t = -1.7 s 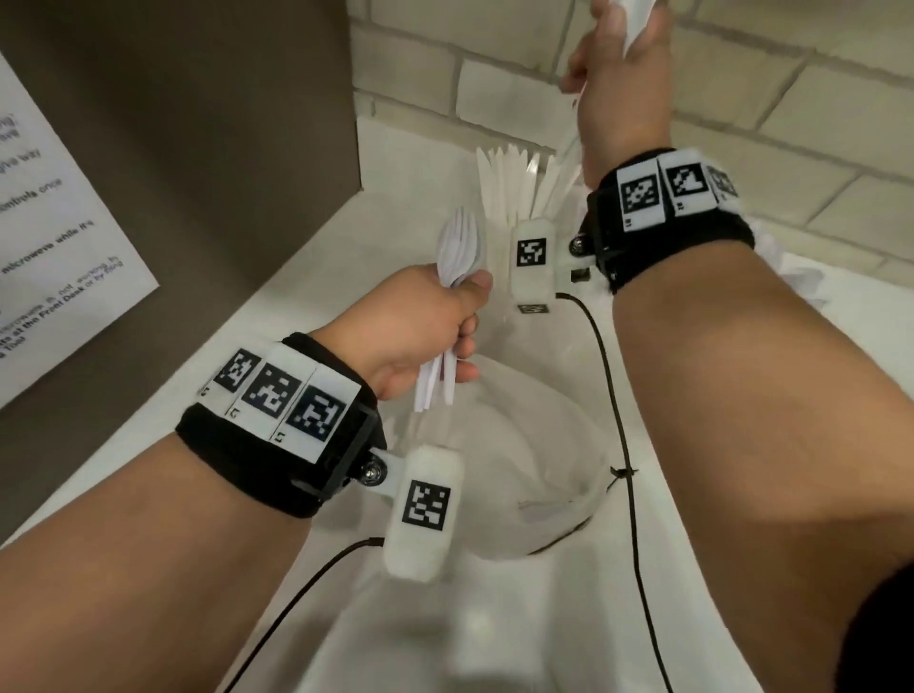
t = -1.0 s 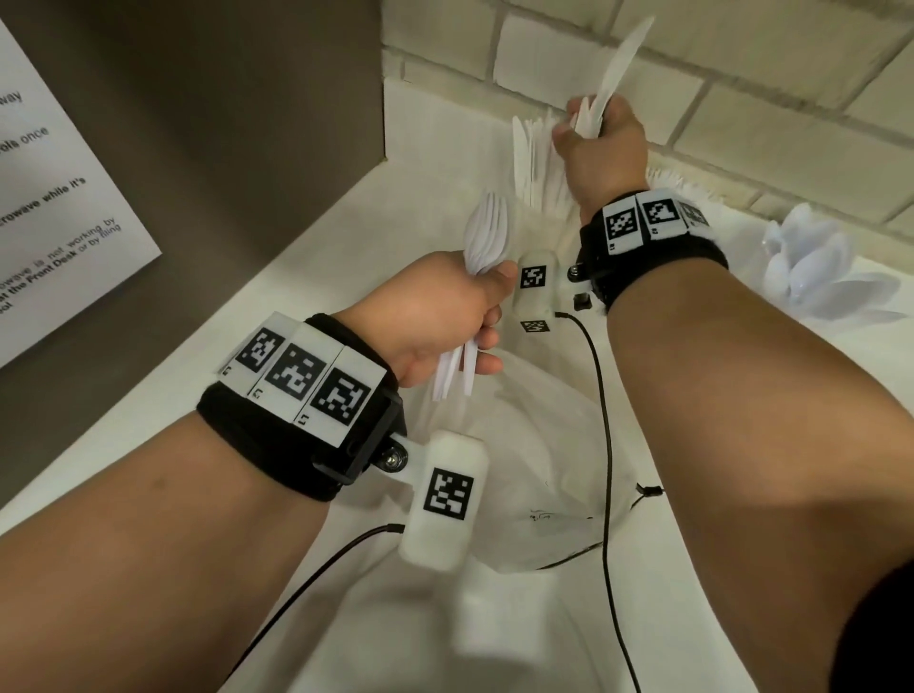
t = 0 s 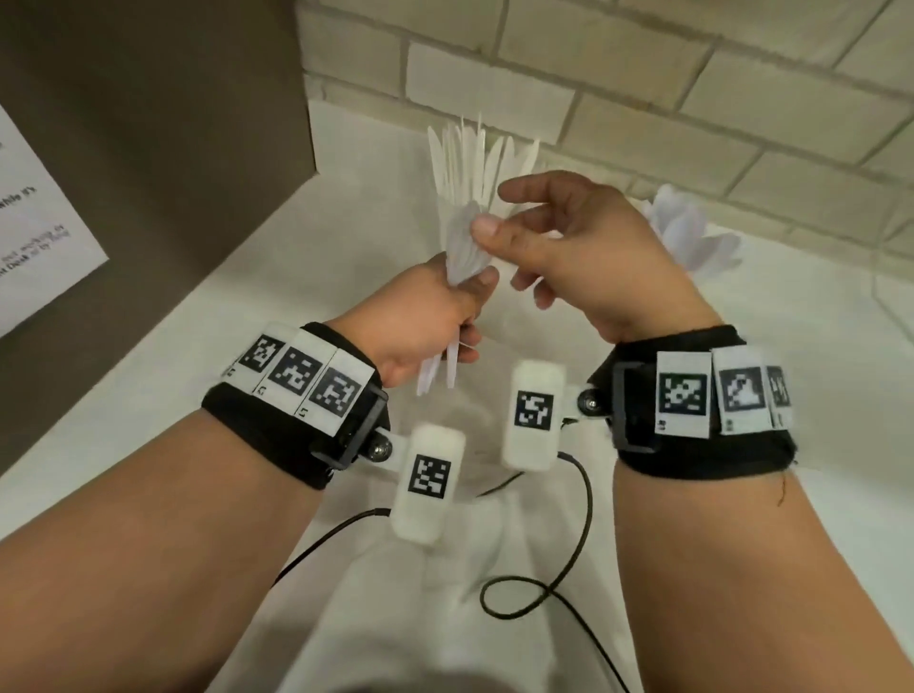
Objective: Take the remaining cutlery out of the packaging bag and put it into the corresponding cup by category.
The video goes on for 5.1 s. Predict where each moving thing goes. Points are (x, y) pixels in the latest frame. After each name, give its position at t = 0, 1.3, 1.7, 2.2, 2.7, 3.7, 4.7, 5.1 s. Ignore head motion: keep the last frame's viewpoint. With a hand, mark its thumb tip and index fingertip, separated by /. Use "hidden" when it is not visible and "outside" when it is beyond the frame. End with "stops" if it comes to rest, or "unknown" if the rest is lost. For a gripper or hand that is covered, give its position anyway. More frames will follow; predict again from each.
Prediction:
bunch of white plastic forks: (458, 279) (512, 325) (611, 275) (643, 167) hidden hidden hidden hidden
bunch of white plastic spoons: (456, 293) (463, 308) (450, 306) (468, 311) (470, 311) (520, 337) (786, 223) (685, 232)
left hand: (500, 266)/(499, 280) (496, 298)/(510, 313) (483, 275)/(492, 298) (501, 253)/(513, 300) (482, 251)/(521, 305) (532, 318)/(550, 349) (454, 432)/(491, 338) (451, 450)/(492, 342)
right hand: (473, 215)/(496, 196) (528, 278)/(519, 296) (640, 222)/(620, 213) (676, 142)/(664, 125) (586, 218)/(602, 192) (560, 274)/(533, 266) (859, 214)/(857, 151) (725, 240)/(703, 191)

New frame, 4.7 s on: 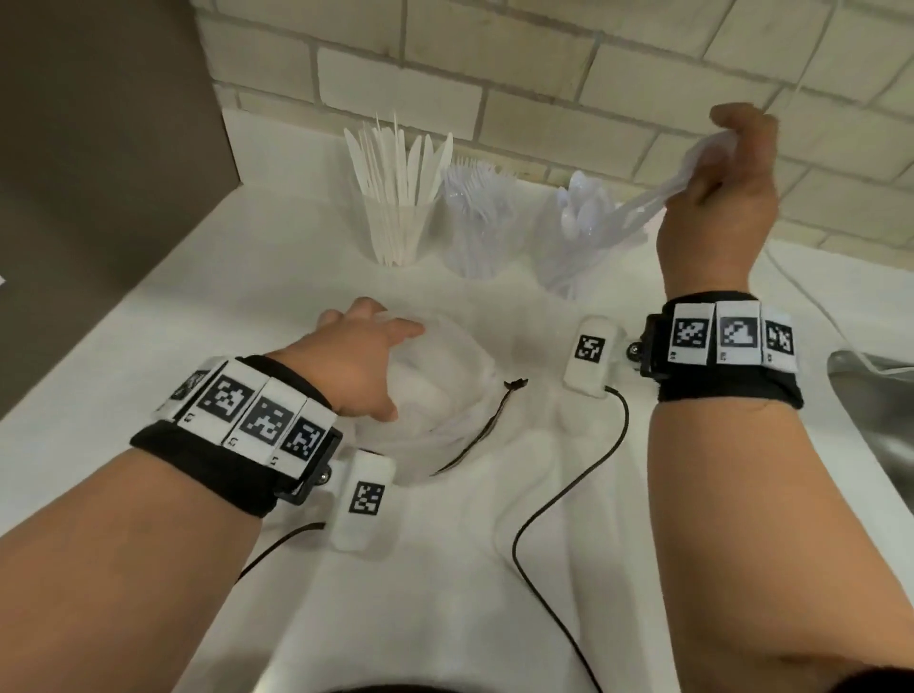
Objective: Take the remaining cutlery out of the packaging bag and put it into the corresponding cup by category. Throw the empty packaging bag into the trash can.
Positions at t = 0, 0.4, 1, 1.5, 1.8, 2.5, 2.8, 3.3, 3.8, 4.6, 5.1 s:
bunch of white plastic spoons: (667, 193) (593, 211) hidden hidden hidden hidden hidden hidden hidden hidden hidden
translucent plastic zip bag: (431, 393) (440, 392) (442, 396) (432, 337) (428, 345) (446, 343) (480, 349) (472, 336) (464, 378) (458, 348) (452, 339)
left hand: (393, 420)/(422, 326) (394, 438)/(425, 331) (468, 398)/(445, 370) (450, 345)/(431, 343) (431, 370)/(453, 360) (433, 423)/(393, 330) (373, 385)/(377, 379) (343, 315)/(354, 313) (425, 311)/(431, 322) (374, 294)/(287, 267) (442, 334)/(417, 285)
right hand: (721, 179)/(714, 124) (627, 215)/(604, 173) (619, 194)/(635, 147) (515, 300)/(519, 299) (452, 324)/(444, 351) (498, 334)/(497, 352) (586, 314)/(578, 336) (599, 323)/(556, 328) (556, 344)/(535, 363) (654, 325)/(613, 313) (546, 320)/(483, 319)

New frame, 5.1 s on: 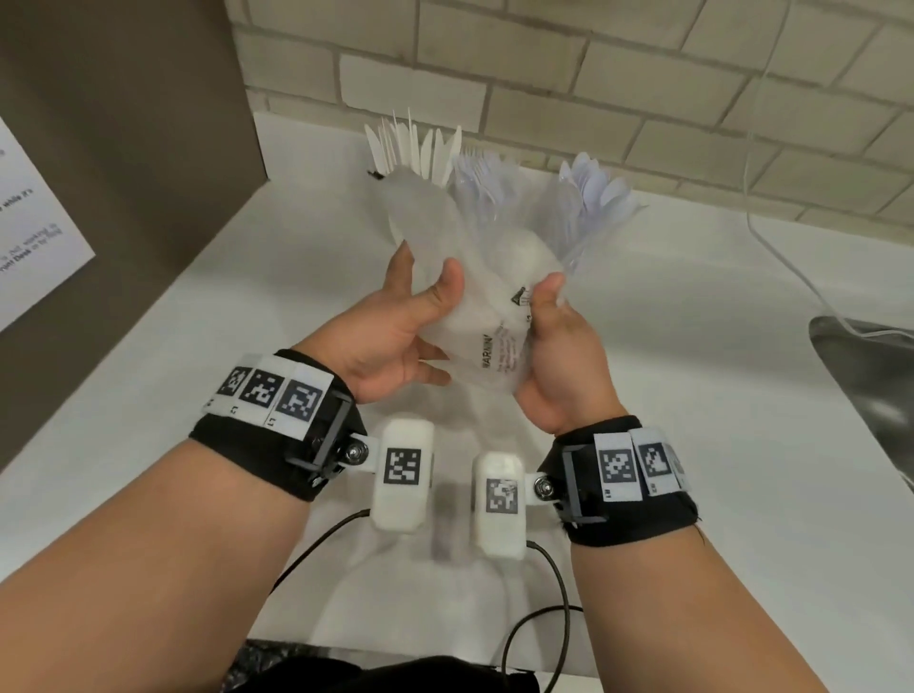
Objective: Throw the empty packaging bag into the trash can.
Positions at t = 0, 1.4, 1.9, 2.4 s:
translucent plastic zip bag: (474, 286) (455, 321) (480, 323) (416, 380)
left hand: (472, 267)/(440, 248) (442, 269)/(454, 297) (458, 299)/(467, 294) (426, 380)/(420, 363)
right hand: (552, 269)/(498, 276) (481, 313)/(477, 305) (489, 327)/(479, 311) (442, 399)/(465, 378)

